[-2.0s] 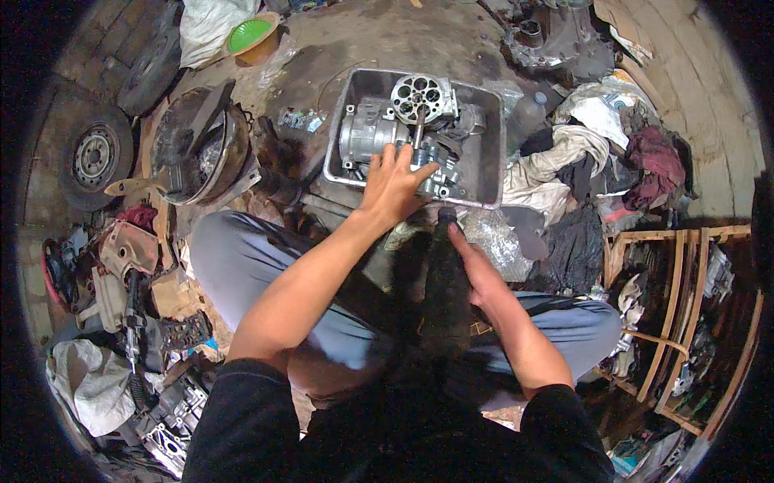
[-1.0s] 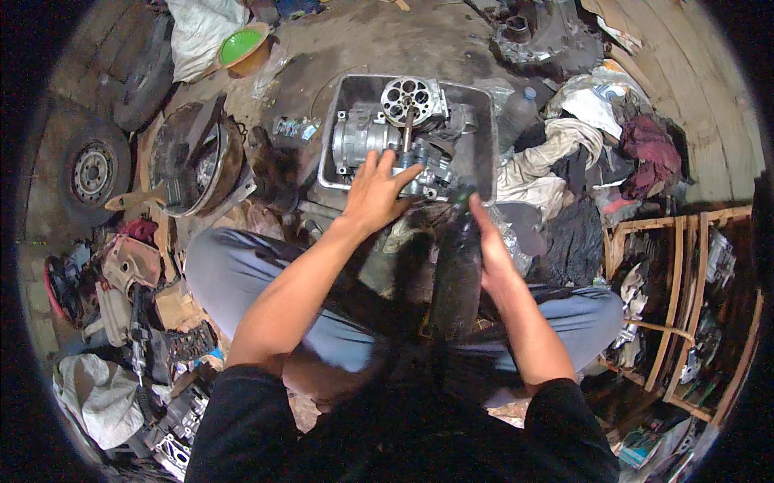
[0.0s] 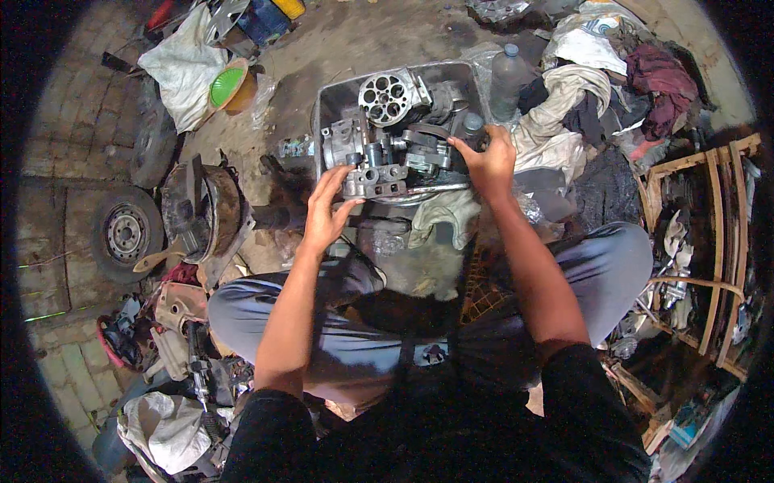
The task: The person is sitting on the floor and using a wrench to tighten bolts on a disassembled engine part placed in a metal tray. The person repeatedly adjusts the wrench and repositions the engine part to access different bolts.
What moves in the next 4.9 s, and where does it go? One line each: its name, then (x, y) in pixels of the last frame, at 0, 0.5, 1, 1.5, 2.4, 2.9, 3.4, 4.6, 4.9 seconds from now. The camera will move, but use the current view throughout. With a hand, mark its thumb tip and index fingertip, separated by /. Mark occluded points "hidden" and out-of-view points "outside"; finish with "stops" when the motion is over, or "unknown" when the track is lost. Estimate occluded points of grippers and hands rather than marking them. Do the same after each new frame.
metal engine part with shaft and pistons: (374, 168) (370, 168) (359, 170) (357, 175) (370, 174) stops
small thin metal wrench: hidden hidden (400, 192) (375, 183) (399, 185) (391, 170) (384, 173) hidden hidden
left hand: (356, 200)/(348, 168) (358, 203)/(344, 168) (362, 204)/(335, 172) (365, 209)/(333, 174) (379, 206)/(341, 171) (384, 206)/(345, 168) stops
right hand: (453, 138)/(483, 129) (470, 146)/(498, 128) (400, 198)/(399, 186) (373, 189)/(378, 186) (405, 189)/(401, 176) (387, 174)/(388, 168) (382, 181)/(383, 177) (379, 170)/(377, 166) (377, 172)/(375, 170)

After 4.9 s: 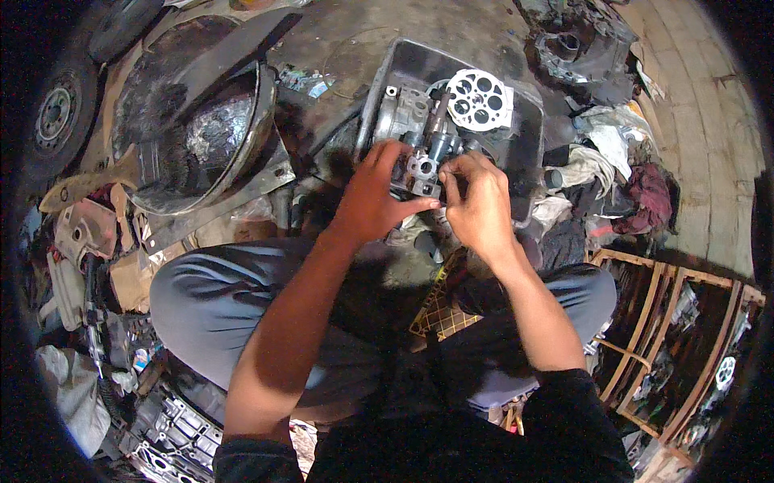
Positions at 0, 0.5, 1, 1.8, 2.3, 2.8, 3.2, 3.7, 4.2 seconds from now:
metal engine part with shaft and pistons: (428, 164) (430, 164) (430, 162) (415, 157) (410, 142) (429, 160) (440, 182) stops
small thin metal wrench: hidden hidden hidden (505, 203) (517, 196) (476, 187) (470, 212) (465, 220) hidden
left hand: (429, 207)/(407, 148) (430, 206)/(408, 148) (432, 205)/(409, 148) (437, 116)/(418, 121) (378, 87)/(378, 98) (406, 139)/(397, 125) (445, 138)/(433, 140) (442, 138)/(440, 135) (463, 138)/(443, 144)
right hand: (454, 175)/(453, 172) (451, 181)/(452, 179) (467, 175)/(469, 165) (493, 198)/(496, 196) (507, 192)/(509, 191) (471, 184)/(471, 176) (465, 200)/(464, 192) (462, 214)/(465, 210) (463, 215)/(466, 215)

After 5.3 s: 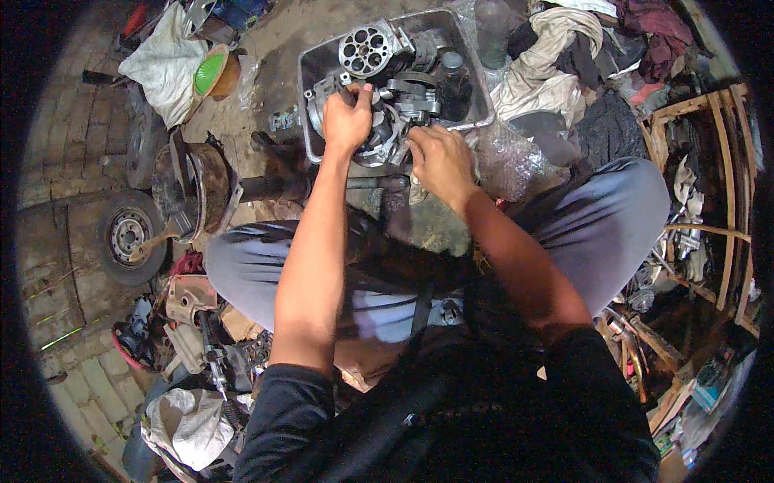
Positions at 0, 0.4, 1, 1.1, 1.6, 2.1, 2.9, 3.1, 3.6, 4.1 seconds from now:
metal engine part with shaft and pistons: (380, 133) (382, 132) (381, 133) (381, 133) (380, 134) (375, 137) (376, 141) (373, 140) (348, 145) (339, 152)
small thin metal wrench: hidden hidden hidden hidden hidden (416, 150) (418, 162) (427, 145) (400, 151) (380, 173)
left hand: (369, 86)/(365, 97) (371, 83)/(368, 94) (372, 83)/(369, 92) (370, 83)/(368, 93) (369, 85)/(366, 93) (355, 102)/(350, 119) (352, 116)/(360, 120) (342, 110)/(351, 116) (301, 126)/(319, 125) (288, 143)/(307, 137)
right hand: (412, 143)/(414, 140) (408, 159)/(408, 155) (409, 162)/(408, 160) (415, 146)/(414, 142) (409, 160)/(410, 152) (415, 152)/(415, 144) (404, 161)/(405, 157) (415, 141)/(419, 139) (388, 155)/(397, 152) (372, 179)/(376, 168)

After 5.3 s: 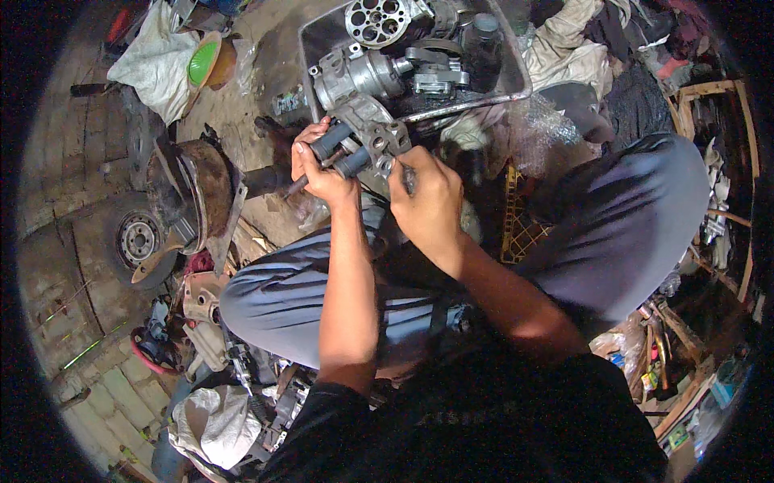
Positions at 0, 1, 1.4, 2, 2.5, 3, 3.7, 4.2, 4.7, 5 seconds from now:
metal engine part with shaft and pistons: (359, 139) (373, 134) (376, 134) (374, 134) (375, 133) (371, 130) (365, 127) (378, 128) (388, 131) (392, 114)
small thin metal wrench: (406, 174) (433, 161) (428, 165) (426, 160) (429, 154) (428, 151) (413, 161) (427, 153) (434, 151) (446, 133)
left hand: (293, 144)/(320, 138) (317, 138)/(340, 134) (318, 138)/(340, 134) (312, 135)/(335, 131) (312, 134)/(335, 130) (309, 127)/(329, 119) (300, 127)/(322, 116) (319, 123)/(341, 117) (344, 115)/(360, 113) (361, 75)/(364, 85)
right hand: (397, 164)/(403, 159) (420, 152)/(424, 154) (421, 157)/(423, 154) (414, 152)/(419, 150) (416, 151)/(419, 148) (423, 153)/(422, 138) (408, 157)/(416, 153) (422, 145)/(425, 141) (427, 146)/(430, 144) (440, 128)/(443, 122)

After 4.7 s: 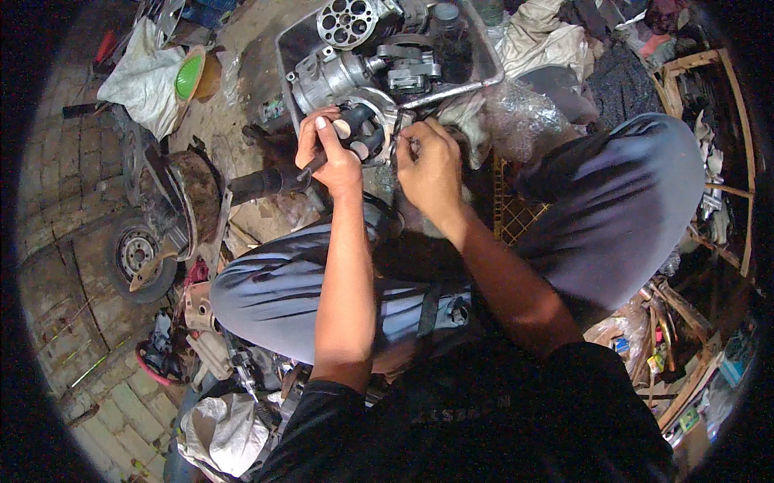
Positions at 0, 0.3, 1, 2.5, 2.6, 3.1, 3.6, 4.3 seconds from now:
metal engine part with shaft and pistons: (362, 128) (367, 112) (363, 107) (365, 108) (365, 106) (367, 115) (374, 127) (373, 125)
small thin metal wrench: (409, 144) (420, 125) (411, 121) (418, 116) (413, 120) (415, 127) (419, 141) (420, 139)
left hand: (318, 116)/(334, 114) (333, 77)/(337, 86) (334, 62)/(335, 68) (334, 65)/(334, 71) (335, 65)/(335, 71) (335, 79)/(340, 91) (347, 114)/(354, 117) (337, 103)/(345, 104)
right hand: (402, 140)/(405, 137) (414, 121)/(416, 114) (403, 114)/(407, 111) (406, 111)/(407, 108) (404, 113)/(407, 111) (405, 121)/(407, 121) (409, 140)/(410, 136) (409, 136)/(410, 132)

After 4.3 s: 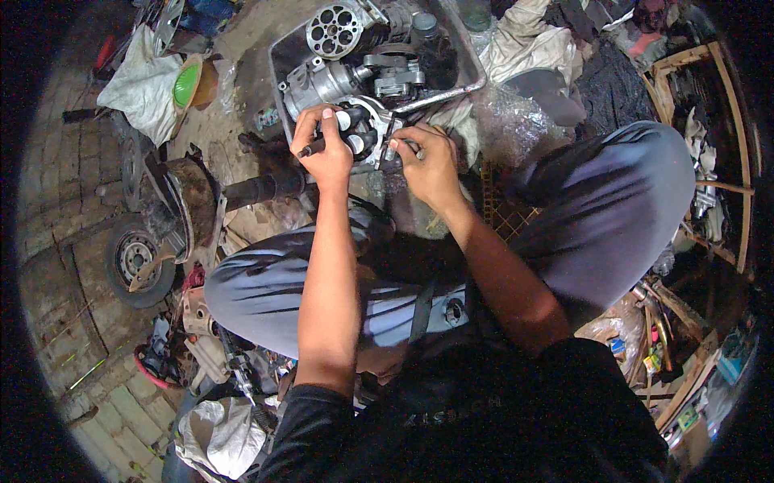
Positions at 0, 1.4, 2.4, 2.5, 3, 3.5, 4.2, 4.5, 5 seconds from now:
small thin metal wrench: (406, 145) (398, 136) (406, 147) (410, 138) (416, 130) (420, 120) (415, 130) (412, 133) (409, 136)
left hand: (326, 112)/(334, 113) (325, 93)/(330, 99) (331, 93)/(334, 98) (331, 91)/(334, 97) (331, 76)/(333, 86) (331, 80)/(333, 88) stops
right hand: (396, 143)/(397, 139) (394, 135)/(395, 131) (393, 139)/(401, 138) (394, 133)/(402, 132) (406, 125)/(409, 116) (405, 120)/(414, 112) (405, 126)/(409, 118) (401, 128)/(406, 119) (400, 128)/(403, 124)

